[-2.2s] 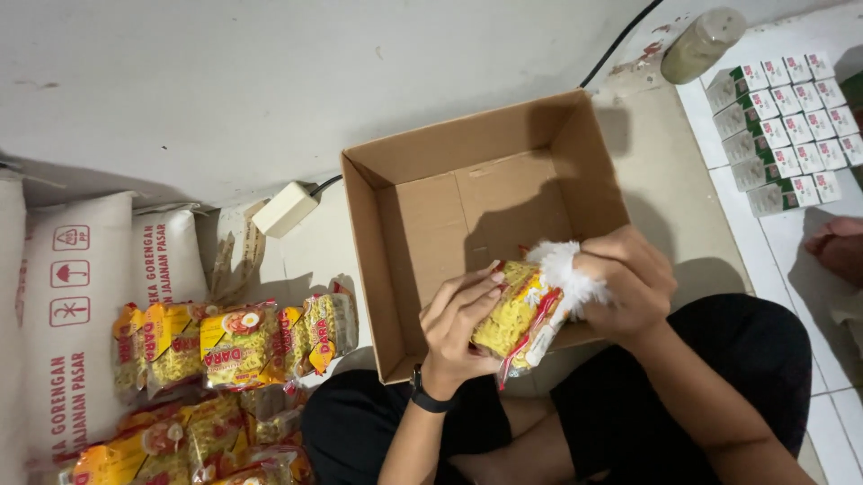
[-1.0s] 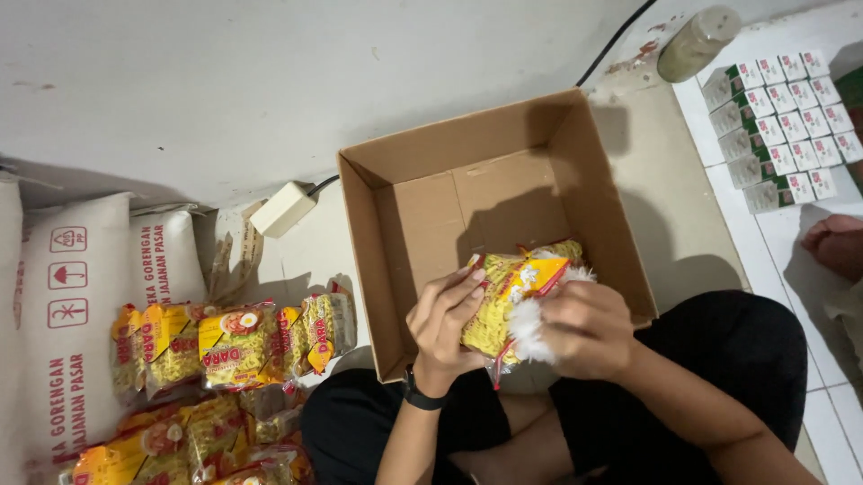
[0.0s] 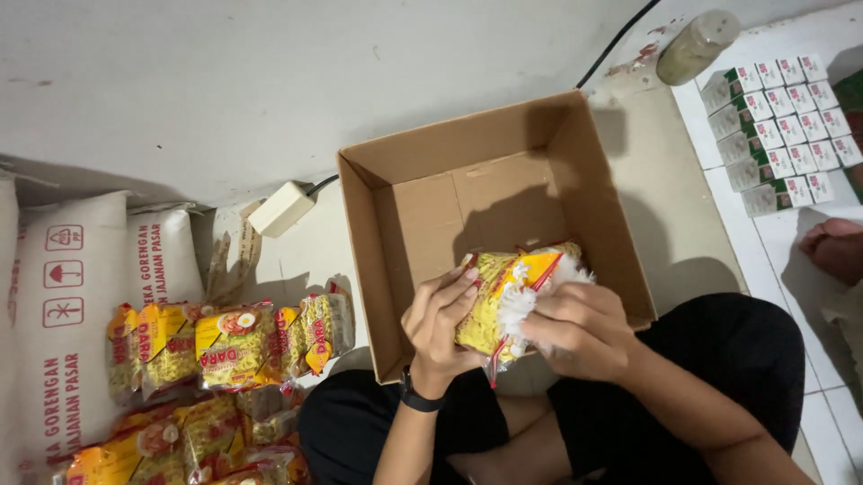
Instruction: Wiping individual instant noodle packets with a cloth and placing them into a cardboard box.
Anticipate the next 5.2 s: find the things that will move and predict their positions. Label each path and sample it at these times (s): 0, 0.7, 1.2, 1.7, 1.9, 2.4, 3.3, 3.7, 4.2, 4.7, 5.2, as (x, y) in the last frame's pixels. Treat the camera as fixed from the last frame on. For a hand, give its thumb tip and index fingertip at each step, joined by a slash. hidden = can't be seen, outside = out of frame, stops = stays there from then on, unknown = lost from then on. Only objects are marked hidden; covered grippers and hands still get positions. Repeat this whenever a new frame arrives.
yellow instant noodle packet: (502, 304) (493, 306) (498, 306) (507, 303) (496, 296) (508, 301) (493, 297) (493, 300) (494, 283) (502, 281) (481, 279)
white fluffy cloth: (526, 307) (528, 322) (545, 297) (556, 260) (551, 265) (557, 265) (544, 276) (535, 292) (568, 261) (545, 239) (529, 259)
left hand: (506, 320)/(479, 287) (478, 314)/(480, 306) (490, 318)/(484, 298) (529, 317)/(486, 283) (510, 317)/(472, 287) (520, 309)/(491, 282) (491, 297)/(488, 293) (503, 337)/(478, 289) (469, 289)/(460, 263) (456, 294)/(480, 264) (443, 315)/(457, 259)
right hand: (526, 318)/(519, 323) (530, 349)/(530, 342) (551, 318)/(550, 312) (588, 280)/(555, 259) (556, 277)/(549, 270) (557, 260)/(551, 258) (553, 266)/(544, 261) (547, 307)/(545, 289) (555, 254)/(584, 239) (553, 270)/(521, 227) (525, 260)/(528, 251)

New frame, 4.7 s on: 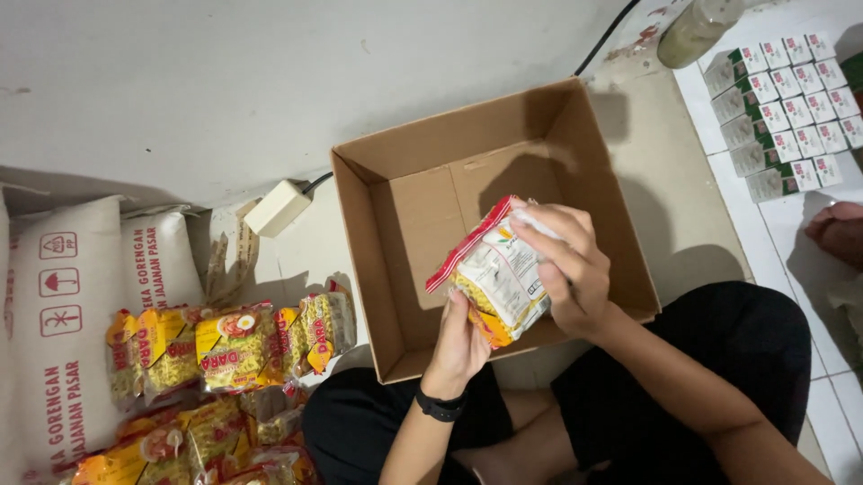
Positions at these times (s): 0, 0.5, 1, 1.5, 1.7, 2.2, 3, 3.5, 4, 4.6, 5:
yellow instant noodle packet: (499, 276) (477, 275) (490, 272) (496, 271) (509, 287) (527, 313) (511, 329) (505, 332) (517, 339) (504, 316) (502, 288)
white fluffy cloth: (539, 233) (524, 254) (510, 287) (505, 326) (542, 275) (568, 294) (551, 322) (553, 292) (559, 321) (541, 300) (527, 283)
left hand: (454, 290)/(477, 259) (440, 313)/(453, 255) (461, 281)/(488, 243) (475, 297)/(479, 247) (495, 316)/(491, 256) (503, 379)/(506, 283) (524, 339)/(489, 291) (520, 359)/(487, 295) (536, 354)/(503, 296) (522, 339)/(482, 275) (480, 351)/(479, 265)
right hand: (548, 265)/(515, 222) (521, 255)/(524, 246) (523, 323)/(509, 308) (496, 343)/(496, 327) (547, 295)/(537, 265) (559, 324)/(559, 294) (536, 352)/(543, 334) (543, 331)/(539, 297) (555, 339)/(558, 331) (552, 329)/(539, 304) (555, 311)/(526, 288)

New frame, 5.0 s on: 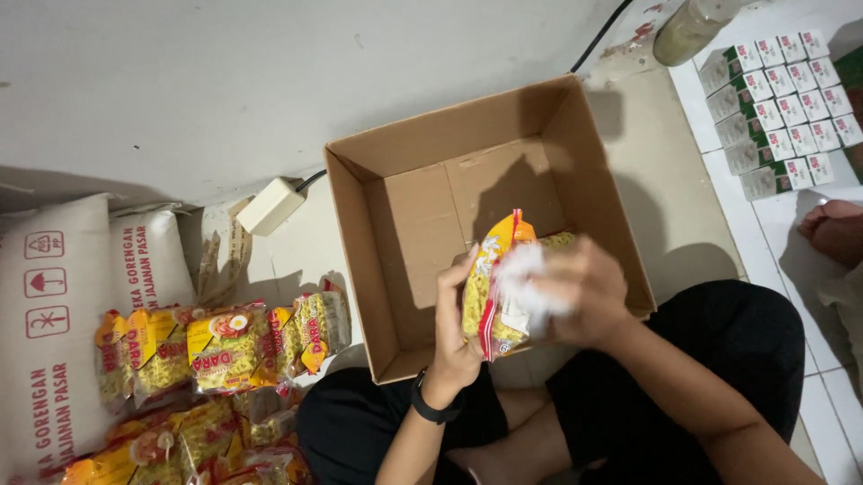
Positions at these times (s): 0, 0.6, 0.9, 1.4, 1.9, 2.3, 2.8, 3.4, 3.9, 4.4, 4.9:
yellow instant noodle packet: (499, 287) (486, 267) (469, 265) (468, 273) (450, 274) (446, 273) (449, 274) stops
white fluffy cloth: (525, 282) (501, 306) (488, 317) (487, 315) (485, 307) (481, 300) (480, 299) (487, 296) (484, 302) (468, 325) (467, 321)
left hand: (477, 352)/(476, 264) (445, 298)/(465, 245) (428, 310)/(445, 238) (445, 282)/(445, 237) (452, 275)/(436, 236) (447, 270)/(432, 235) stops
right hand: (554, 310)/(524, 287) (517, 338)/(488, 319) (499, 336)/(487, 333) (498, 337)/(485, 317) (488, 319)/(476, 300) (483, 311)/(481, 301) (479, 311)/(480, 303) (485, 311)/(485, 299) (481, 316)/(485, 307) (471, 338)/(466, 324) (459, 341)/(467, 336)

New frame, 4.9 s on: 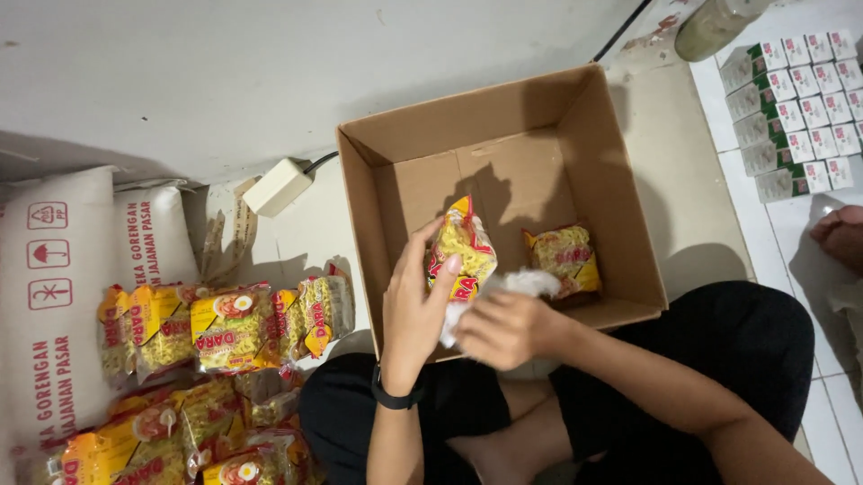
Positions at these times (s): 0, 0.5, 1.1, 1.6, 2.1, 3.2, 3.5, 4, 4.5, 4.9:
yellow instant noodle packet: (461, 256) (458, 263) (457, 269) (472, 274) (493, 277) (497, 270) (481, 269) (477, 268) (491, 267) (502, 264)
white fluffy cloth: (472, 311) (476, 307) (488, 291) (500, 308) (527, 297) (518, 308) (532, 286) (528, 285) (530, 295) (542, 285)
left hand: (461, 254)/(446, 220) (459, 252)/(446, 221) (457, 250)/(447, 227) (449, 253)/(469, 228) (490, 271)/(477, 228) (478, 257)/(472, 221) (477, 277)/(455, 222) (466, 278)/(463, 227) (480, 291)/(474, 225) (517, 313)/(489, 234)
right hand: (463, 330)/(471, 326) (456, 338)/(467, 331) (491, 294)/(488, 286) (509, 323)/(494, 293) (521, 291)/(513, 275) (507, 296)/(511, 295) (525, 258)/(524, 252) (525, 263)/(528, 257) (527, 287)/(527, 266) (547, 255)/(546, 243)

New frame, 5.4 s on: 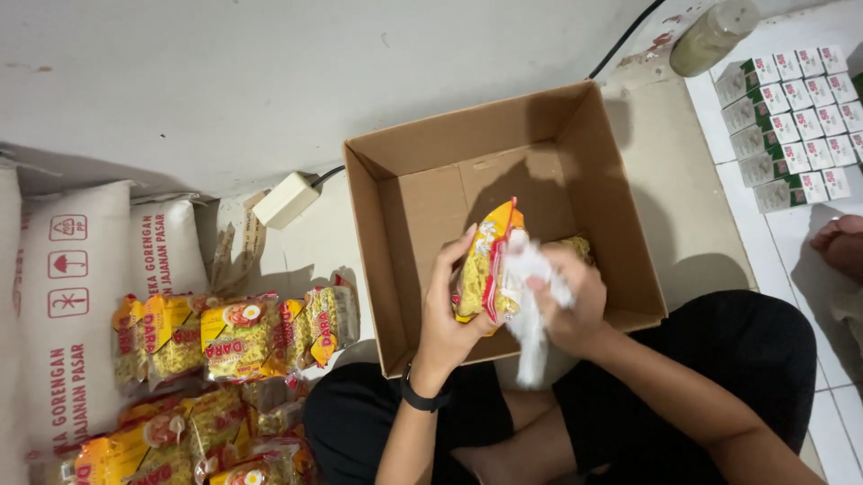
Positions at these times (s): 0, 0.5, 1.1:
white fluffy cloth: (533, 296) (523, 306) (528, 268)
left hand: (509, 320)/(476, 236) (517, 323)/(477, 234) (491, 293)/(474, 228)
right hand: (527, 276)/(528, 261) (527, 289)/(524, 278) (525, 257)/(530, 241)

